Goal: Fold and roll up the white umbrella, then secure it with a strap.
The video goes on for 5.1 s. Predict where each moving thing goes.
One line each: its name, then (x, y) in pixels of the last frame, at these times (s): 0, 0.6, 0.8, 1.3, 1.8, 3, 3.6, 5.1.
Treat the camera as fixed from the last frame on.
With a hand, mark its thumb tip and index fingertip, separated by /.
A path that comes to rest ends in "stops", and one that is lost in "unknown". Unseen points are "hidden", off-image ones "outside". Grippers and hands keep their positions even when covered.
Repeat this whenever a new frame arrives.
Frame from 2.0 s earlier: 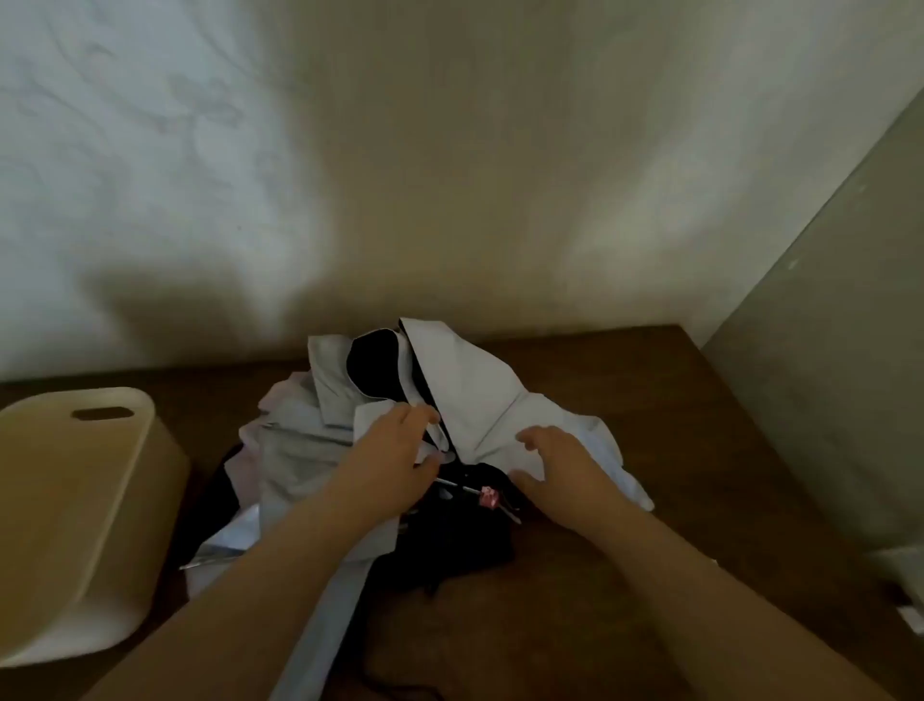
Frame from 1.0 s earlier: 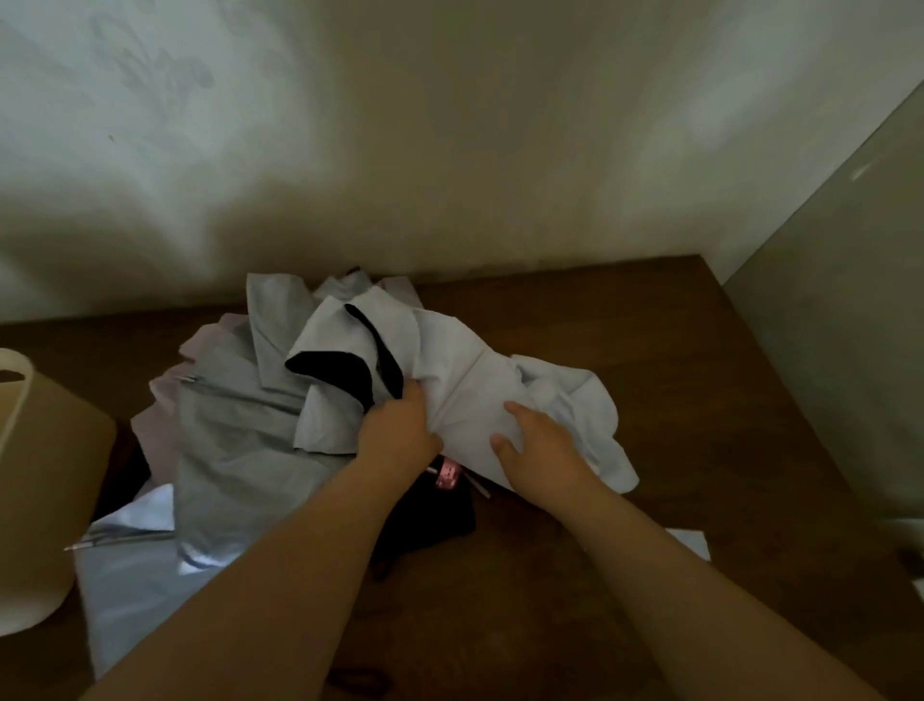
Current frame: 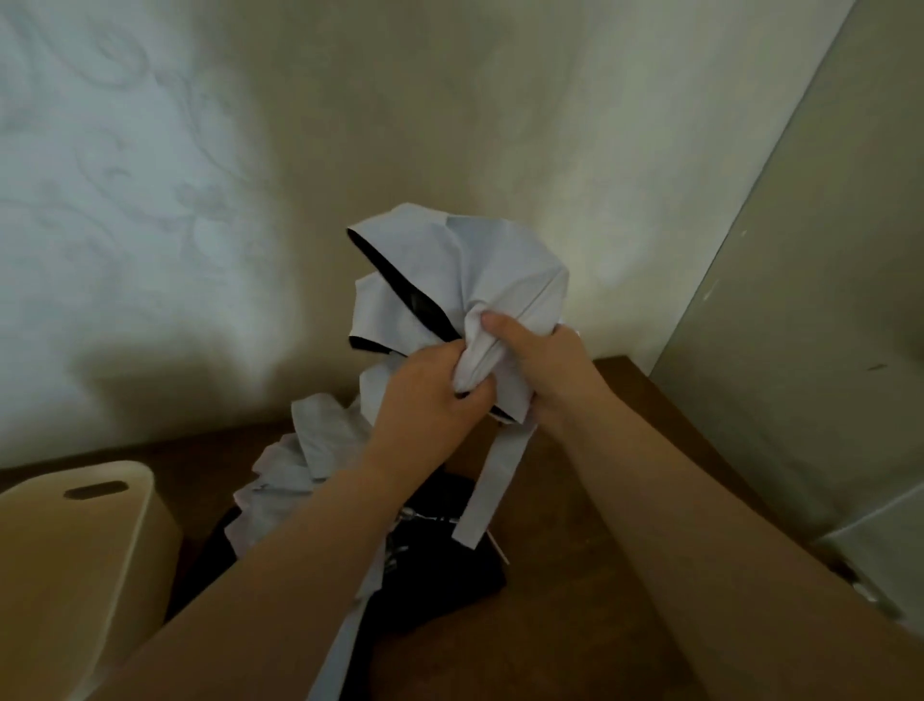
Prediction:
white folding umbrella with black lining: (462, 304) (481, 293) (473, 293) (456, 284) (461, 275) (462, 273) (460, 266) (496, 251)
left hand: (491, 370)/(475, 387) (489, 389)/(469, 413) (480, 379)/(468, 403) (449, 335)/(431, 385) (465, 364)/(466, 385) (474, 388)/(459, 362) (487, 396)/(498, 389) (517, 386)/(443, 325)
right hand: (481, 315)/(495, 327) (509, 307)/(525, 314) (506, 311)/(520, 322) (491, 289)/(532, 301) (460, 316)/(480, 345) (465, 334)/(474, 334) (479, 310)/(528, 223) (516, 299)/(588, 247)

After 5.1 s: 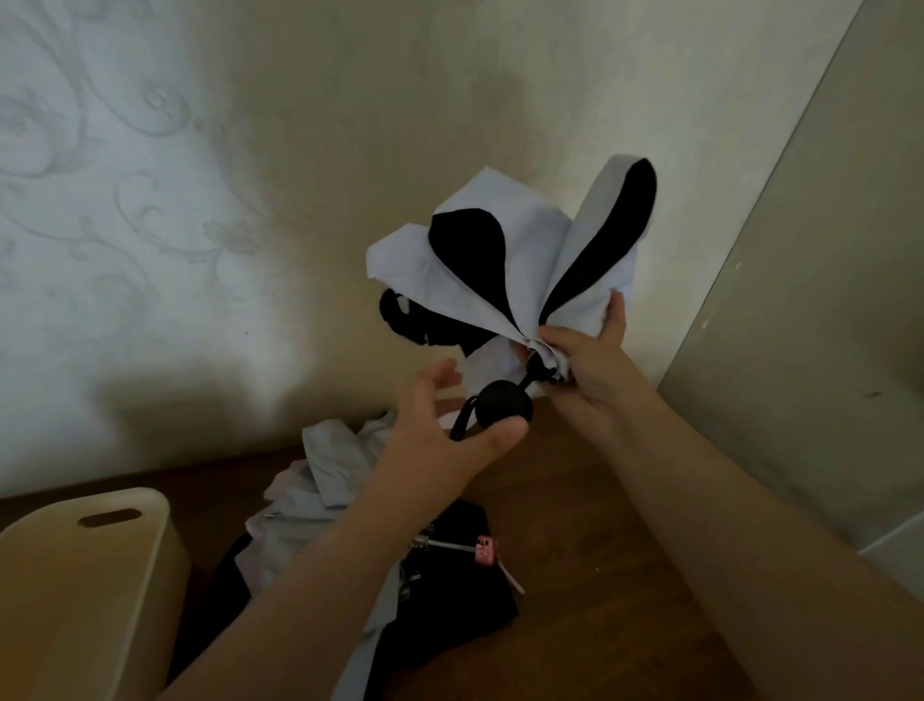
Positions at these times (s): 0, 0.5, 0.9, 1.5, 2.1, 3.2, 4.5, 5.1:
white folding umbrella with black lining: (513, 289) (495, 291) (491, 301) (491, 303) (520, 298) (498, 293) (486, 297) (492, 328)
left hand: (539, 417)/(462, 358) (426, 356)/(415, 307) (407, 354)/(397, 314) (508, 438)/(509, 367) (530, 450)/(470, 374) (509, 456)/(462, 346) (517, 419)/(493, 442) (498, 414)/(451, 402)
right hand: (532, 333)/(596, 285) (514, 345)/(577, 287) (508, 355)/(567, 299) (504, 350)/(576, 299) (520, 357)/(605, 296) (495, 351)/(582, 288) (483, 359)/(579, 288) (491, 390)/(572, 329)

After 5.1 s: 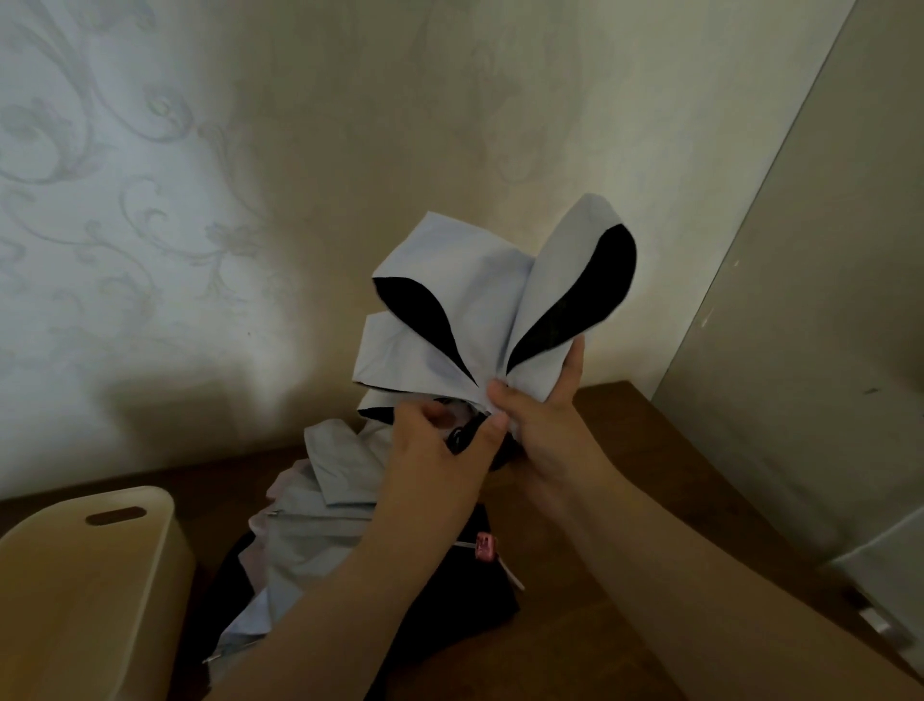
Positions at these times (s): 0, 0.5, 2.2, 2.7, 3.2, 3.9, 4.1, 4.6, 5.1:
white folding umbrella with black lining: (488, 325) (476, 336) (466, 342) (462, 331) (455, 337) (456, 437) (457, 447) (490, 465) (518, 501)
left hand: (494, 409)/(449, 398) (489, 404)/(478, 422) (486, 445)/(488, 428) (490, 428)/(476, 420) (476, 432)/(447, 412) (445, 498)/(458, 493) (443, 508)/(457, 495) (499, 501)/(491, 455) (544, 532)/(521, 486)
right hand: (488, 386)/(567, 326) (504, 351)/(522, 320) (477, 383)/(571, 314) (483, 365)/(558, 293) (472, 378)/(545, 302) (490, 388)/(499, 392) (483, 405)/(493, 407) (492, 489)/(492, 470) (515, 571)/(525, 484)

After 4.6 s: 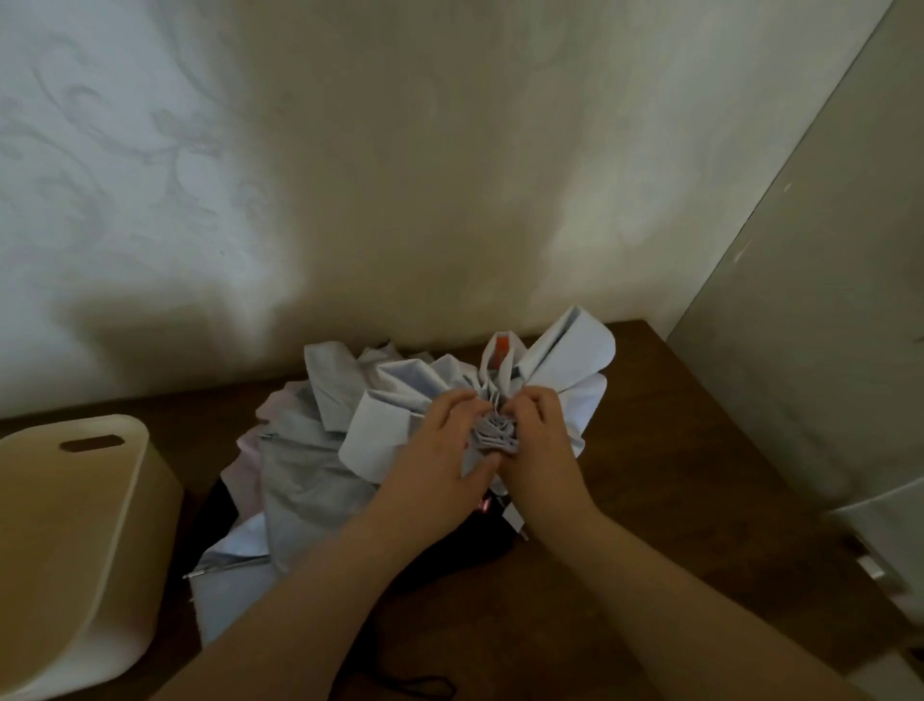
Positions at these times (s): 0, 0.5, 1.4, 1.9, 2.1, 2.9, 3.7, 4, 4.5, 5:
white folding umbrella with black lining: (488, 408) (517, 445) (536, 464) (544, 472) (547, 469) (562, 464) (563, 465) (565, 463) (559, 467) (553, 461)
left hand: (496, 447)/(490, 396) (543, 479)/(522, 430) (541, 454)/(545, 416) (563, 455)/(555, 422) (551, 450)/(541, 424) (583, 430)/(583, 396) (587, 435)/(578, 406) (601, 458)/(587, 420) (586, 454)/(581, 412) (585, 461)/(570, 436)
right hand: (490, 432)/(490, 413) (510, 517)/(526, 428) (600, 510)/(588, 482) (618, 443)/(616, 411) (601, 437)/(605, 452) (616, 450)/(586, 427) (607, 495)/(613, 488) (595, 457)/(596, 439) (616, 464)/(604, 456) (611, 461)/(598, 446)

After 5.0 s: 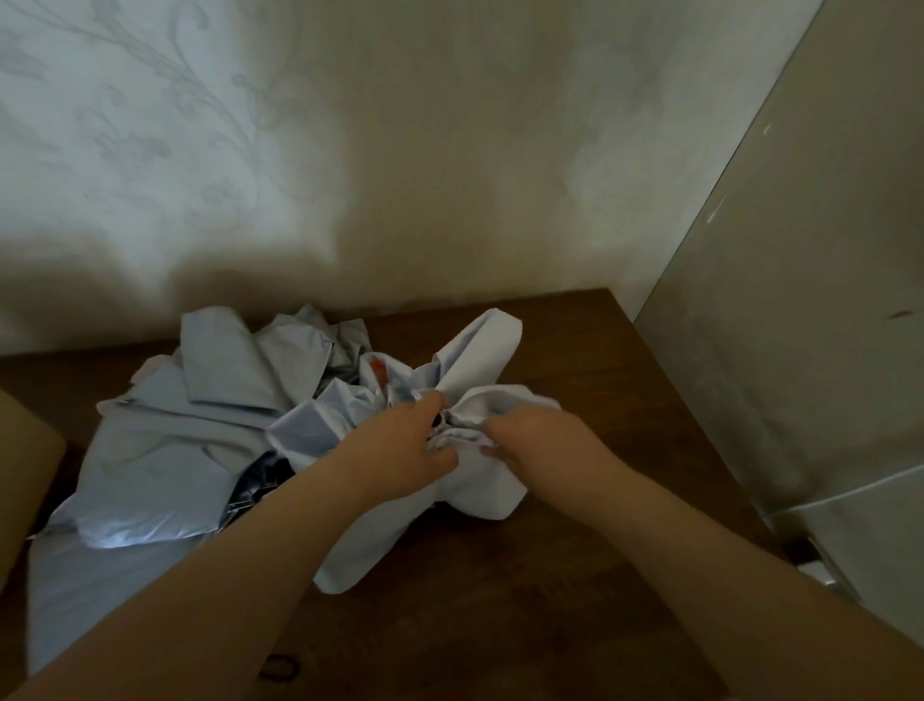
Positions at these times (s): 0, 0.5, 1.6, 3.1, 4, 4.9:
white folding umbrella with black lining: (422, 437) (426, 421) (446, 443) (443, 450) (442, 442) (446, 437)
left hand: (454, 439)/(451, 410) (455, 420)/(454, 398) (483, 440)/(484, 412) (474, 441)/(483, 422) (462, 416)/(459, 415) (459, 407)/(459, 408)
right hand: (483, 440)/(482, 422) (493, 434)/(497, 404) (532, 497)/(520, 471) (548, 517)/(540, 492) (593, 462)/(603, 404) (586, 427)/(584, 418)

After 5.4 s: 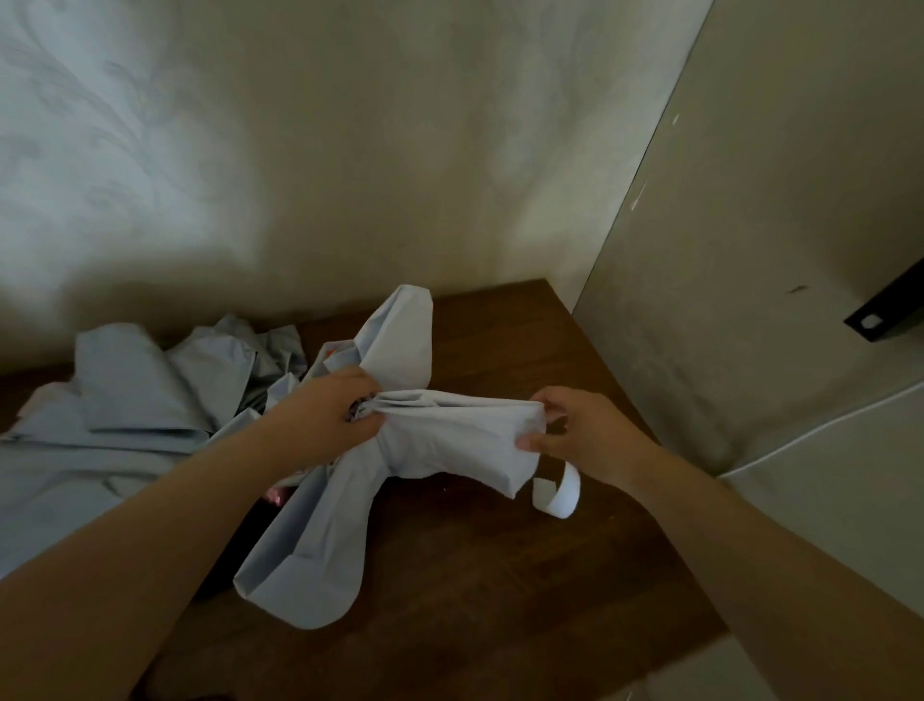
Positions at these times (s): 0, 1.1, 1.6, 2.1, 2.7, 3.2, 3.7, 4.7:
white folding umbrella with black lining: (368, 445) (361, 443) (367, 445) (371, 444) (375, 451) (375, 466) (368, 469) (393, 462)
left hand: (382, 409)/(377, 416) (374, 415)/(372, 406) (383, 415)/(384, 404) (383, 420)/(385, 408) (402, 422)/(403, 417) (397, 418)/(413, 410) (427, 455)/(420, 432) (391, 467)/(406, 417)
right hand: (517, 440)/(514, 410) (511, 447)/(506, 445) (532, 422)/(516, 407) (513, 427)/(534, 444) (439, 444)/(443, 419) (389, 484)/(405, 504) (325, 527)/(343, 466) (422, 437)/(407, 420)

